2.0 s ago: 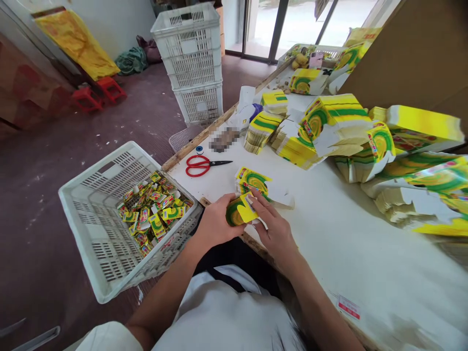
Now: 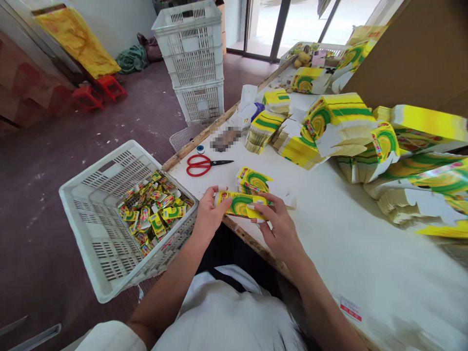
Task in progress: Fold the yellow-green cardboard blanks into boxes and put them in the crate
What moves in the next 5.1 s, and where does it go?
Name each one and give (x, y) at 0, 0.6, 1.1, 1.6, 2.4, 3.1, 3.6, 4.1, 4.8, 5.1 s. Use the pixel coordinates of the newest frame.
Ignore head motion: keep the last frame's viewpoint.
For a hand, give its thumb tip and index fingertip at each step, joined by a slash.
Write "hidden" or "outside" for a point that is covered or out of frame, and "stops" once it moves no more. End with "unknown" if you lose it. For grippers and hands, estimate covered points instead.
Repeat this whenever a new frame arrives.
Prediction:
yellow-green cardboard box: (242, 205) (242, 206) (243, 206) (246, 206) (246, 214) hidden hidden hidden hidden hidden
yellow-green cardboard box: (259, 182) (259, 182) (259, 182) (259, 182) (259, 182) (258, 180) (216, 206) (238, 202) (247, 212) (249, 218)
left hand: (235, 197)/(226, 190) (236, 198)/(227, 191) (237, 199)/(228, 193) (239, 200)/(229, 190) (243, 210)/(236, 203) (213, 205)/(205, 197) (213, 188)/(226, 197) (229, 197)/(222, 189) (251, 227)/(240, 195) (251, 233)/(249, 205)
right hand: (256, 215)/(248, 207) (257, 214)/(250, 210) (259, 215)/(250, 210) (257, 218)/(257, 209) (255, 207)/(258, 199) (265, 195)/(266, 186) (227, 227)/(234, 212) (255, 211)/(246, 207) (256, 204)/(249, 200) (250, 210)/(241, 200)

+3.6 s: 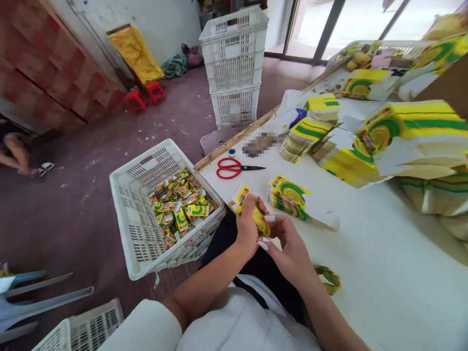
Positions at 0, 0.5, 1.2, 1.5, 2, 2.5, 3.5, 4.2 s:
yellow-green cardboard box: (252, 212) (277, 212) (284, 223) (286, 231) (276, 224) (274, 220) hidden hidden
yellow-green cardboard box: (295, 196) (295, 196) (295, 196) (295, 196) (295, 196) (295, 196) (267, 208) (250, 218)
left hand: (250, 193)/(261, 204) (268, 205)/(258, 195) (285, 241)/(276, 204) (283, 247)/(285, 216) (271, 237)/(270, 213) (271, 238)/(271, 211) (269, 220)/(259, 209) (256, 209)/(253, 212)
right hand: (259, 235)/(267, 221) (293, 225)/(281, 218) (296, 218)/(286, 211) (287, 222)/(275, 209) (289, 233)/(277, 212) (282, 232)/(275, 220) (279, 225)/(286, 212) (250, 245)/(260, 227)

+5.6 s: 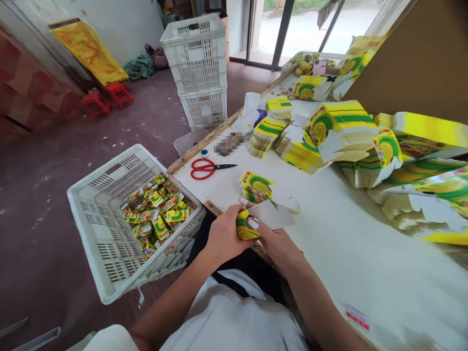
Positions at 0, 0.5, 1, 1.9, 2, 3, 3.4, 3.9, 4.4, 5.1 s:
yellow-green cardboard box: (252, 223) (252, 227) (242, 221) (240, 214) (242, 215) (243, 213) (244, 215) (246, 215) (246, 217) (152, 203)
right hand: (249, 215)/(242, 200) (255, 212)/(246, 199) (246, 230)/(237, 222) (248, 225)/(235, 218) (249, 226)/(235, 215) (258, 221)/(249, 214) (257, 226)/(249, 217) (257, 225)/(250, 215) (256, 232)/(252, 221) (275, 198)/(275, 183)

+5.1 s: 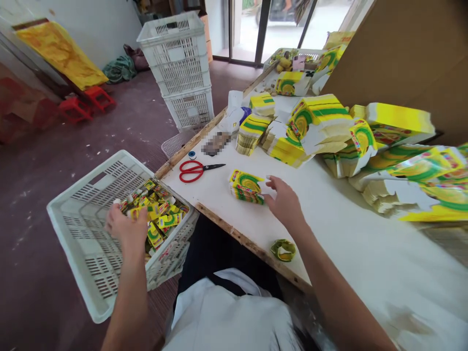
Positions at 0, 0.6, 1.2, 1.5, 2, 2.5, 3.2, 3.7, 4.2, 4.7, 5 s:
yellow-green cardboard box: (251, 184) (209, 210) (230, 214) (233, 216) (243, 225) (239, 214) (236, 217) (129, 200) hidden hidden hidden
yellow-green cardboard box: hidden (250, 185) (250, 185) (250, 185) (250, 185) (250, 185) (250, 185) (246, 184) (227, 195) (217, 214) (226, 221)
left hand: (148, 206)/(126, 199) (207, 198)/(219, 198) (217, 202)/(222, 204) (238, 229)/(223, 193) (248, 238)/(244, 208) (230, 227)/(227, 203) (238, 231)/(232, 208) (168, 211)/(141, 197) (229, 215)/(223, 201) (214, 202)/(218, 204) (226, 206)/(218, 204)
right hand: (264, 195)/(263, 180) (226, 229)/(230, 212) (242, 214)/(236, 215) (246, 221)/(230, 224) (238, 213)/(232, 202) (252, 219)/(239, 198) (245, 222)/(235, 204) (261, 196)/(257, 182) (243, 210)/(246, 195) (221, 232)/(226, 213) (235, 223)/(228, 219)

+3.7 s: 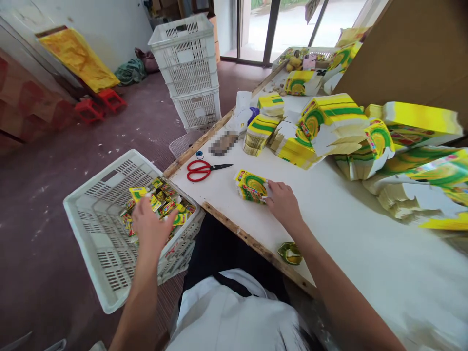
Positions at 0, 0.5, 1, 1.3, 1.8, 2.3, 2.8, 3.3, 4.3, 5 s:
yellow-green cardboard box: (254, 184) (236, 195) (226, 212) (235, 220) (243, 214) (245, 215) (249, 221) (249, 223) (239, 218) (244, 217)
left hand: (176, 209)/(151, 194) (237, 215)/(231, 201) (223, 200)/(226, 203) (235, 205)/(225, 203) (246, 233)/(236, 203) (247, 229)/(239, 206) (252, 233)/(250, 203) (253, 236)/(250, 207) (251, 233)/(240, 208) (249, 233)/(241, 207)
right hand: (269, 197)/(266, 182) (251, 210)/(254, 195) (228, 231)/(234, 213) (243, 223)/(236, 218) (248, 221)/(234, 224) (250, 210)/(239, 205) (253, 214)/(242, 198) (249, 217)/(237, 202) (249, 225)/(235, 213) (248, 225)/(241, 215)

